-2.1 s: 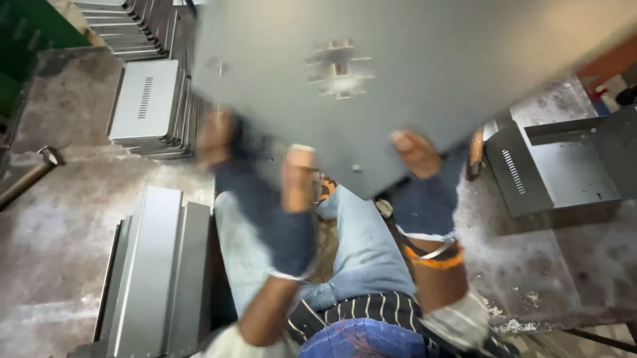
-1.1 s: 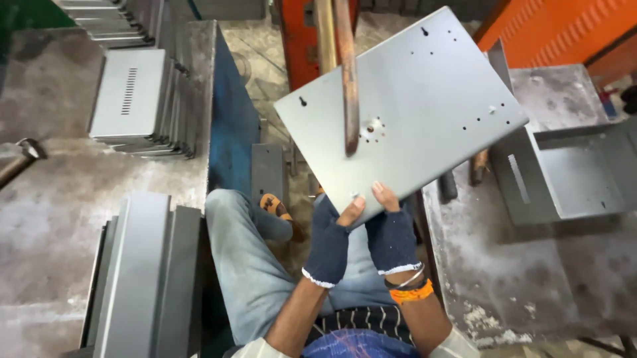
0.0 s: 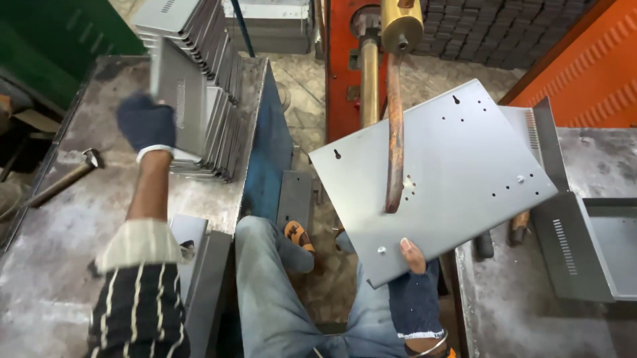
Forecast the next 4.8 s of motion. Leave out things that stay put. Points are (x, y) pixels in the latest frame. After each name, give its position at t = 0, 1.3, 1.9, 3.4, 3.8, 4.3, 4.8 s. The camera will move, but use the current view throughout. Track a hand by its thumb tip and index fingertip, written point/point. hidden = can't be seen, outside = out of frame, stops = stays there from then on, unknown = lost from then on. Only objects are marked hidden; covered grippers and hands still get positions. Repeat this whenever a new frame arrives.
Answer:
large grey bent metal chassis: (430, 179) (429, 177) (427, 181) (446, 140) (446, 134) (449, 132) (431, 150)
small grey vented end panel: (181, 97) (330, 232) (330, 231) (361, 172) (364, 165) (359, 167) (340, 197)
left hand: (167, 106)/(161, 103) (313, 217)/(337, 232) (314, 210)/(340, 217) (388, 237)/(345, 165) (387, 228)/(344, 158) (386, 229)/(339, 163) (352, 210)/(323, 179)
right hand: (395, 270)/(400, 247) (399, 267)/(406, 245) (401, 268)/(406, 247) (422, 202)/(414, 190) (423, 189)/(412, 183) (427, 199)/(421, 192) (404, 231)/(408, 214)

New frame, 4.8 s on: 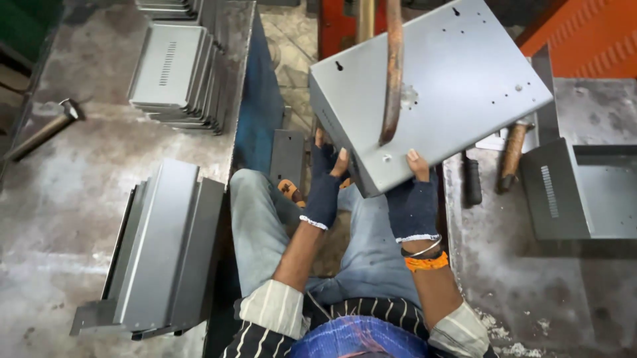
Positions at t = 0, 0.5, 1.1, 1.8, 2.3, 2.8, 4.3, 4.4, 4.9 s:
large grey bent metal chassis: (430, 92) (429, 96) (431, 96) (422, 89) (443, 86) (443, 80) (428, 81) (423, 79) (393, 79)
small grey vented end panel: (338, 131) (336, 140) (340, 140) (374, 172) (414, 176) (414, 170) (407, 172) (397, 171) (372, 171)
left hand: (349, 155)/(320, 127) (248, 172)/(232, 165) (202, 204)/(185, 191) (317, 120)/(325, 97) (357, 143)/(369, 127) (355, 142)/(365, 127) (340, 152)/(344, 135) (328, 151)/(333, 134) (302, 151)/(306, 140)
right hand: (400, 173)/(404, 157) (409, 162)/(395, 148) (417, 159)/(405, 151) (463, 143)/(447, 129) (504, 132)/(510, 123) (500, 135)/(496, 129) (496, 124)/(481, 121) (483, 129)/(460, 123) (448, 125)/(424, 114)

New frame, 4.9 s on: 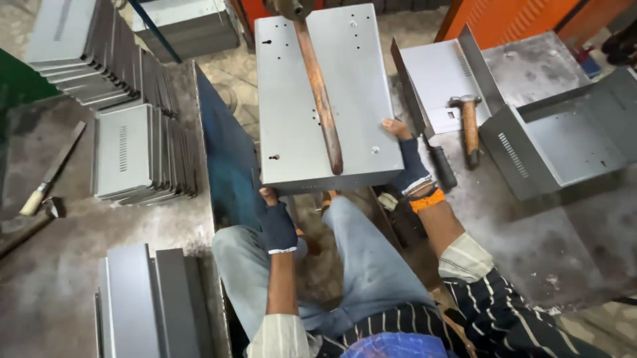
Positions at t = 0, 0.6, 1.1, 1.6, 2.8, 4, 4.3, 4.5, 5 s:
large grey bent metal chassis: (323, 97) (296, 99) (361, 112) (390, 149) (415, 112) (408, 108) (413, 102) (423, 115) (325, 163)
small grey vented end panel: (333, 184) (294, 185) (342, 186) (322, 176) (326, 170) (325, 164) (325, 164) (329, 177) (338, 211)
left hand: (264, 186)/(267, 174) (225, 185)/(241, 176) (310, 171)/(286, 175) (326, 146)/(307, 123) (332, 171)/(313, 132) (311, 154)/(305, 133) (281, 141)/(308, 129) (278, 154)/(312, 144) (260, 209)/(277, 205)
right hand: (384, 122)/(361, 119) (348, 133)/(340, 130) (395, 156)/(412, 144) (348, 121)/(367, 136) (353, 121)/(377, 126) (345, 107)/(367, 116) (353, 113)/(376, 121) (357, 125)/(380, 126) (395, 175)/(389, 163)

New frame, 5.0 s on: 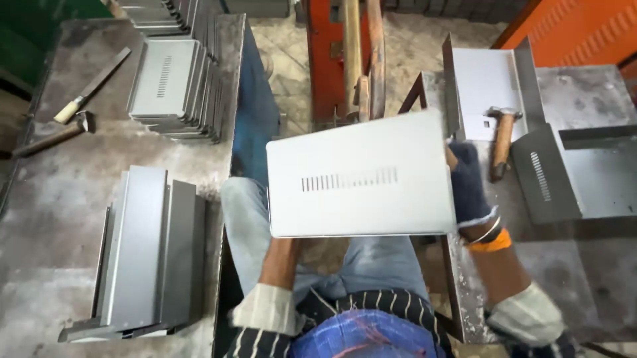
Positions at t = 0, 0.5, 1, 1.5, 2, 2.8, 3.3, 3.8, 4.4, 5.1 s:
large grey bent metal chassis: (358, 129) (298, 143) (273, 96) (272, 101) (273, 105) (281, 100) (285, 97) (285, 109) (336, 206) outside
small grey vented end panel: (358, 179) (383, 162) (376, 125) (377, 127) (378, 125) (382, 115) (385, 107) (381, 133) (460, 205) outside
left hand: (283, 160)/(299, 162) (346, 116)/(326, 131) (344, 87)/(327, 96) (344, 97)/(326, 101) (342, 97)/(324, 101) (346, 94)/(333, 96) (354, 88)/(340, 89) (347, 102)/(339, 99) (417, 170)/(392, 186) (561, 235)/(575, 215)
right hand: (426, 153)/(421, 142) (414, 141)/(417, 121) (366, 144)/(386, 100) (367, 144)/(386, 101) (368, 144)/(386, 99) (379, 122)/(381, 96) (390, 111)/(390, 88) (387, 124)/(390, 97) (462, 148)/(439, 175) outside

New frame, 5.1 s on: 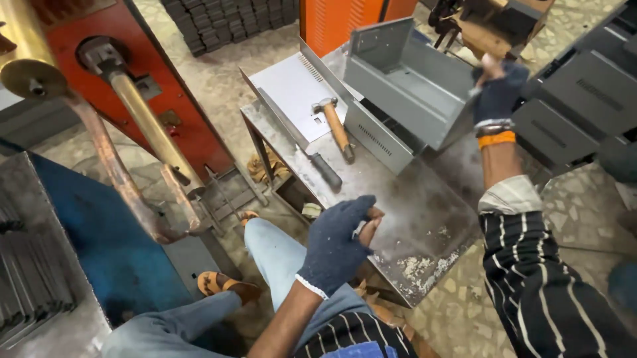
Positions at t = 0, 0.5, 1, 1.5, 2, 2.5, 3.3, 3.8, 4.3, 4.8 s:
large grey bent metal chassis: (410, 85) (405, 101) stops
small grey vented end panel: (463, 111) (473, 123) stops
large grey bent metal chassis: outside outside outside outside outside (150, 166) (212, 183) (223, 176) (220, 175) (207, 182)
small grey vented end panel: outside outside outside outside outside outside outside outside (85, 302) (130, 283)
left hand: (379, 222)/(376, 200) (341, 213)/(341, 212) (90, 341)/(86, 330) outside outside (222, 271)/(222, 256) (154, 262)/(184, 273) outside (110, 285)/(133, 274) (143, 270)/(183, 268)
right hand: (487, 55)/(484, 81) (363, 142)/(371, 146) (145, 334)/(137, 327) outside outside (270, 227)/(254, 224) (240, 263)/(234, 246) (254, 261)/(246, 241) (249, 245)/(246, 231) (245, 262)/(238, 240)

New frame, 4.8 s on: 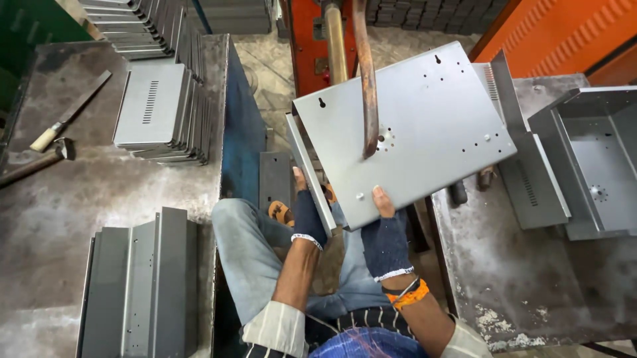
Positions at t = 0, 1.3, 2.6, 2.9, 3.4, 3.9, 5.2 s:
large grey bent metal chassis: (403, 131) (419, 93) (413, 76) (406, 105) (409, 100) (416, 94) (414, 91)
small grey vented end panel: (311, 174) (361, 119) (346, 98) (367, 162) (417, 168) (423, 147) (428, 149)
left hand: (295, 171)/(319, 189) (369, 196)/(321, 130) (364, 172)/(322, 120) (310, 147)/(280, 127) (330, 158)/(338, 143) (339, 155)/(344, 142) (339, 158)/(343, 148)
right hand: (369, 215)/(373, 194) (393, 152)/(386, 141) (391, 130)/(385, 136) (414, 164)/(409, 156) (455, 145)/(447, 142) (461, 140)/(443, 135) (462, 137)/(444, 134)

